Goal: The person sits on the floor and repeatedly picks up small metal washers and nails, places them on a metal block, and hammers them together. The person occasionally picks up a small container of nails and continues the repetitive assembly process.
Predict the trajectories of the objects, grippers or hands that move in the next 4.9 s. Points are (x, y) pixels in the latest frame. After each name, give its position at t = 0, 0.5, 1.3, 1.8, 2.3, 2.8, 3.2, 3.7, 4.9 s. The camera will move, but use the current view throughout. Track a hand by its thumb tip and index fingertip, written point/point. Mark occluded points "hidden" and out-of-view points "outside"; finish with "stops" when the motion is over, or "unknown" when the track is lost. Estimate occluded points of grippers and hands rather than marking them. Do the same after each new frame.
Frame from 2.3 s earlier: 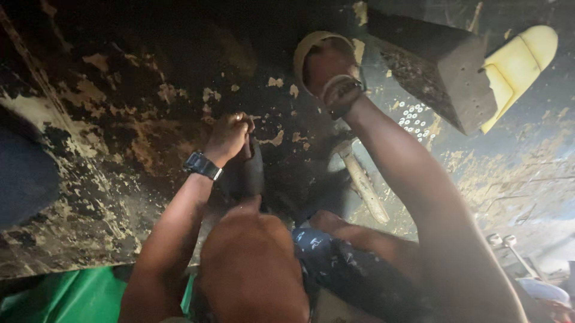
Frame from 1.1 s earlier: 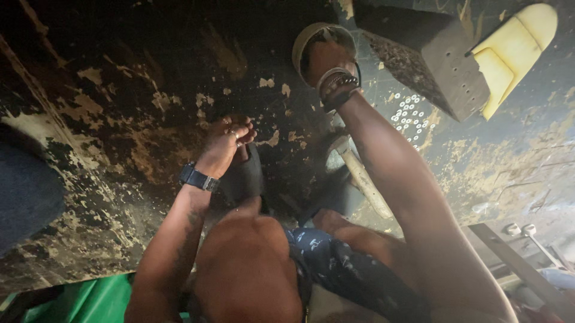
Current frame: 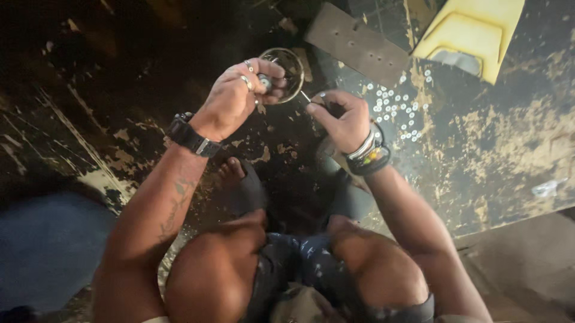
silver nail: (305, 97) (287, 101) (286, 110) (286, 104) (284, 105) hidden hidden hidden (304, 150)
dark thick nail: (322, 96) (303, 100) (298, 102) (304, 102) (300, 105) (303, 119) (305, 129) (306, 138) (317, 139)
handful of small metal washers: (265, 82) (272, 95) (279, 107) (279, 104) (279, 101) hidden hidden hidden hidden
left hand: (260, 84)/(278, 74) (266, 96)/(289, 84) (276, 109)/(290, 97) (274, 93)/(286, 95) (273, 94)/(284, 93) (273, 114)/(276, 114) (280, 147)/(282, 154) (296, 148)/(296, 137) (307, 156)/(306, 141)
right hand: (312, 108)/(317, 102) (295, 109)/(300, 104) (295, 116)/(297, 110) (294, 107)/(298, 105) (290, 106)/(295, 103) (281, 124)/(280, 125) (285, 156)/(283, 159) (300, 144)/(298, 148) (314, 148)/(309, 150)

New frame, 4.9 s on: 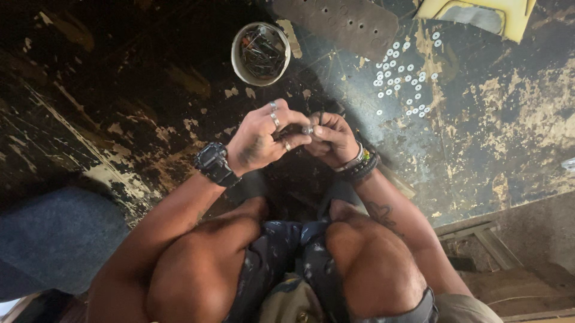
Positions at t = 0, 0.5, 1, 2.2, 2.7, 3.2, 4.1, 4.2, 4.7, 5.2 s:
silver nail: (307, 130) (304, 128) (305, 132) (339, 146) (355, 141) (351, 141) (330, 131) (325, 130) (309, 123) (304, 126)
dark thick nail: (321, 118) (324, 117) (325, 118) hidden hidden hidden (350, 119) (348, 119) (337, 122) (332, 125)
right hand: (318, 127)/(312, 130) (316, 127)/(313, 128) (314, 130)/(313, 130) (350, 146)/(349, 144) (364, 141)/(363, 137) (361, 140)/(361, 137) (340, 132)/(340, 130) (334, 131)/(335, 130) (319, 128)/(322, 127) (314, 130)/(317, 129)

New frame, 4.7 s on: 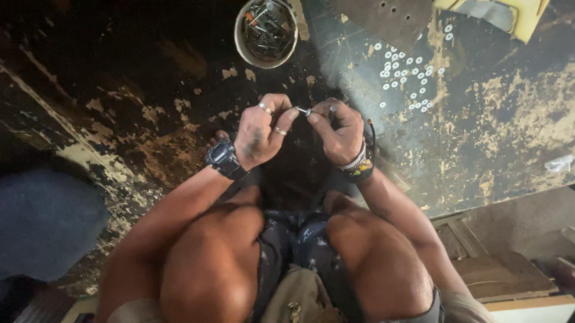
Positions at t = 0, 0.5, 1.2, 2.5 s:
dark thick nail: (332, 110) (327, 114) (321, 108) (327, 102)
left hand: (296, 111)/(289, 109) (293, 113)/(283, 113) (300, 126)/(295, 121) (273, 115)/(285, 94)

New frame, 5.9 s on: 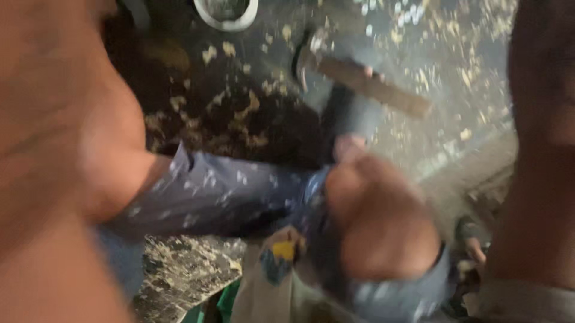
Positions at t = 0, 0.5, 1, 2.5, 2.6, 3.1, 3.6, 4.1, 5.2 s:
silver nail: hidden hidden hidden outside outside (252, 12) (256, 6) (258, 12) outside
dark thick nail: hidden hidden hidden outside outside (278, 3) outside (285, 2) outside
handful of small metal washers: hidden hidden hidden (219, 1) (221, 3) (235, 16) (229, 25) hidden hidden
left hand: (241, 88)/(239, 92) (289, 35)/(285, 42) outside outside outside (235, 2)/outside (234, 1)/outside (242, 6)/(248, 5) outside/(228, 3)

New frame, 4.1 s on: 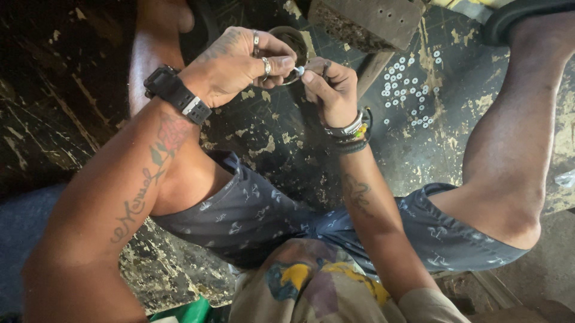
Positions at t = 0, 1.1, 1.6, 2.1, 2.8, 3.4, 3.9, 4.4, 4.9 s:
silver nail: (299, 70) (314, 57) (301, 59) (296, 64) (298, 68) (298, 66) (301, 64) (302, 64) (306, 68)
dark thick nail: (324, 70) (339, 61) (330, 64) (323, 66) (325, 68) (325, 67) (330, 66) (332, 65) (335, 66)
handful of small metal washers: hidden hidden (276, 55) (277, 61) (288, 69) (290, 67) hidden hidden hidden
left hand: (289, 63)/(293, 63) (272, 32)/(275, 52) (271, 53)/(288, 39) (281, 52)/(294, 41) (287, 58)/(299, 44) (289, 55)/(297, 46) (291, 53)/(297, 42) (296, 50)/(300, 41) (294, 59)/(296, 49)
right hand: (307, 73)/(303, 77) (324, 63)/(319, 65) (311, 66)/(306, 64) (305, 70)/(302, 73) (307, 73)/(303, 73) (307, 71)/(303, 73) (310, 70)/(306, 72) (312, 69)/(309, 75) (316, 73)/(312, 75)

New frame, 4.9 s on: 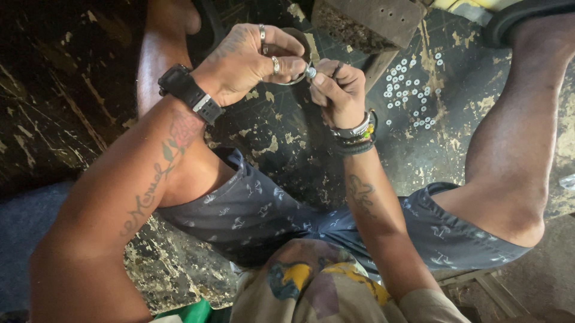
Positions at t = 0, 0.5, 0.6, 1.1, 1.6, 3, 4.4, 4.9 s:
silver nail: (310, 71) (308, 65) (306, 66) (305, 70) (306, 73) (306, 77) (362, 58) (348, 58)
dark thick nail: (338, 69) (335, 68) (332, 68) (332, 70) (332, 72) (331, 73) (386, 58) (375, 58)
left hand: (298, 62)/(300, 52) (286, 40)/(294, 39) (287, 47)/(295, 38) (292, 61)/(297, 44) (293, 63)/(296, 46) (293, 67)/(298, 49) (298, 92)/(299, 93) (302, 104)/(293, 103)
right hand: (320, 76)/(316, 78) (319, 72)/(314, 69) (316, 72)/(311, 69) (315, 75)/(311, 77) (316, 78)/(312, 80) (313, 80)/(311, 82) (372, 69)/(364, 64) (361, 67)/(352, 65)

